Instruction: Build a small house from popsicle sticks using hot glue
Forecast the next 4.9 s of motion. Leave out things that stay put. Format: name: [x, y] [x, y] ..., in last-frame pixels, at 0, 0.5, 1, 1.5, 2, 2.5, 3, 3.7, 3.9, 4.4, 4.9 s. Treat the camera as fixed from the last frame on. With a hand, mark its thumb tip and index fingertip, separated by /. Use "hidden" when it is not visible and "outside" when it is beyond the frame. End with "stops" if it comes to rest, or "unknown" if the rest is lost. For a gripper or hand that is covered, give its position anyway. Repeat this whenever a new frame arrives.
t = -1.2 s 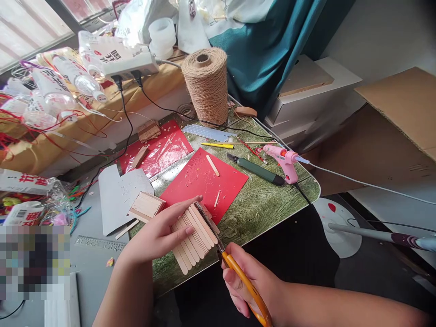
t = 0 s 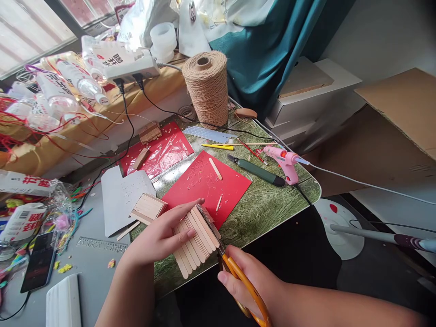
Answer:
orange-handled scissors: [228, 261] [240, 245] [256, 206] [257, 192] stops
popsicle stick house: [195, 240] [195, 240] [195, 240] [192, 241] [186, 246] [187, 195] [183, 195] [184, 197] stops
left hand: [193, 232]/[200, 202] [192, 232]/[198, 202] [190, 233]/[197, 202] [187, 232]/[197, 205] [182, 222]/[191, 203] [178, 215]/[167, 195] [187, 215]/[173, 186] [186, 221]/[180, 189] [189, 220]/[181, 188] [190, 222]/[181, 187] [187, 225]/[177, 186]
right hand: [211, 282]/[218, 273] [223, 272]/[234, 255] [250, 215]/[260, 210] [257, 206]/[251, 198] [191, 273]/[189, 247] [208, 212]/[195, 215] [193, 214]/[192, 213] [198, 213]/[196, 213] [199, 212]/[198, 214] [194, 216]/[196, 214] [195, 216]/[196, 215]

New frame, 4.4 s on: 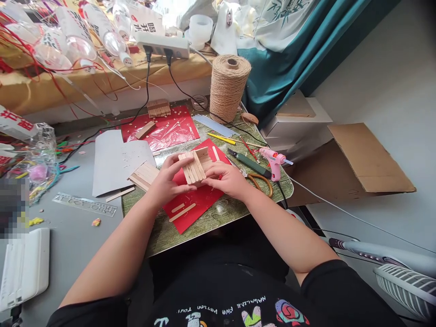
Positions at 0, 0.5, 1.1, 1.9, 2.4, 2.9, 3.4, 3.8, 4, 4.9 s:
short popsicle stick piece: [178, 208] [178, 208] [178, 208] [178, 208] [178, 208] [178, 208] [178, 208] [178, 208] [185, 209] [221, 214]
left hand: [196, 188]/[192, 159] [193, 189]/[191, 155] [194, 189]/[192, 157] [188, 189]/[184, 153] [189, 187]/[187, 161] [188, 188]/[188, 164] [187, 189]/[185, 163] [185, 189]/[186, 164] [185, 188]/[186, 164] [229, 222]/[223, 222]
right hand: [202, 182]/[203, 182] [202, 183]/[203, 183] [202, 182]/[203, 183] [201, 183]/[202, 182] [201, 182]/[202, 180] [206, 180]/[206, 171] [202, 205]/[197, 200] [181, 207]/[183, 210] [180, 207]/[181, 212] [230, 218]/[230, 218]

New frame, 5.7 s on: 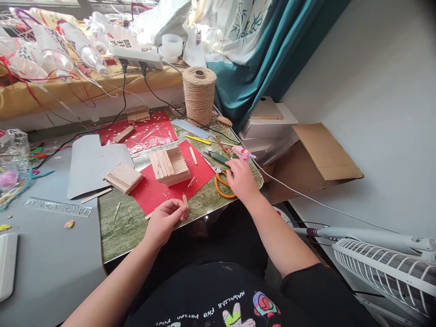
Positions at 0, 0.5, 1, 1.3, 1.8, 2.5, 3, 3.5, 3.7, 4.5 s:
orange-handled scissors: [220, 178] [220, 178] [221, 178] [224, 181] [214, 214] [207, 224] stops
short popsicle stick piece: [185, 201] [186, 200] [184, 196] [183, 193] [191, 183] [194, 191] [196, 192] stops
left hand: [187, 206]/[185, 210] [186, 205]/[183, 209] [186, 200]/[185, 205] [186, 197]/[184, 204] [194, 187]/[190, 195] [195, 196]/[190, 204] [197, 196]/[192, 204] stops
right hand: [230, 170]/[223, 164] [221, 165]/[215, 161] [226, 186]/[223, 174] [230, 191]/[229, 177] [211, 219]/[206, 223] [206, 237]/[197, 227] [206, 235]/[199, 229] [203, 228]/[203, 232] [201, 226]/[203, 232] [201, 228]/[200, 229]

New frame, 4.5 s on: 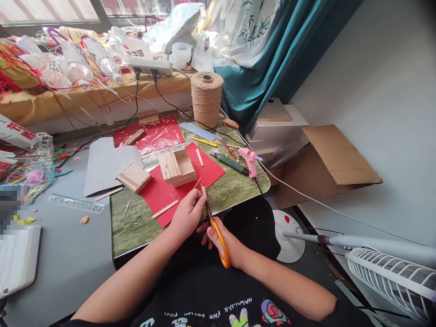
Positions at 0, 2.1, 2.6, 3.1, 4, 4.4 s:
orange-handled scissors: [213, 223] hidden hidden hidden [218, 211] [224, 180]
short popsicle stick piece: [204, 192] [202, 192] [203, 192] [202, 192] [200, 194] [193, 197]
left hand: [204, 197]/[200, 205] [204, 196]/[200, 204] [204, 196]/[200, 204] [205, 194]/[201, 203] [201, 197]/[198, 206] [194, 203]/[191, 212]

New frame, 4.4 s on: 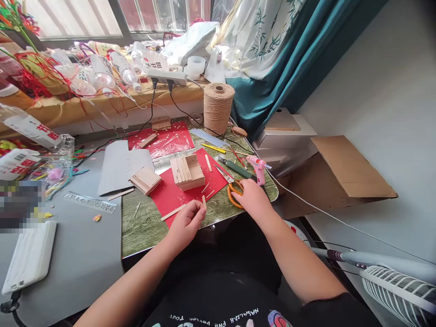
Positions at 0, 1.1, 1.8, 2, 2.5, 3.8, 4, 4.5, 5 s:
orange-handled scissors: [234, 186] [215, 189] stops
short popsicle stick piece: [204, 202] [188, 204] [189, 180] stops
left hand: [205, 207]/[202, 216] [186, 204]/[183, 209] [178, 187]/[170, 179] [181, 186]/[171, 161] stops
right hand: [236, 191]/[239, 187] [199, 202]/[196, 196] [197, 180]/[193, 180] [196, 176]/[192, 178] [192, 176]/[190, 178] [186, 178]/[191, 177] [185, 179]/[191, 178] [190, 176]/[195, 176] [189, 178]/[194, 177]

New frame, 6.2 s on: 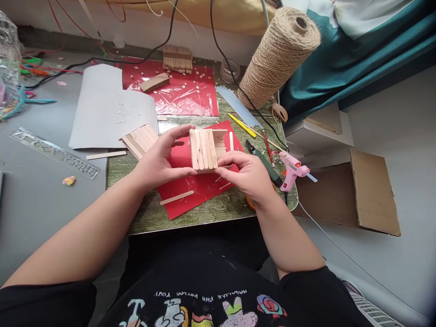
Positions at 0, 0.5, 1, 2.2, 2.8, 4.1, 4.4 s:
left hand: [196, 175]/[193, 127] [195, 175]/[192, 127] [195, 175]/[191, 126] [194, 171]/[197, 134] [195, 172]/[199, 143] [200, 169]/[207, 161] [200, 174]/[204, 161]
right hand: [215, 170]/[216, 168] [209, 173]/[213, 169] [204, 172]/[206, 167] [209, 172]/[210, 168] [209, 171]/[211, 167] [222, 168]/[216, 165] [221, 174]/[211, 169]

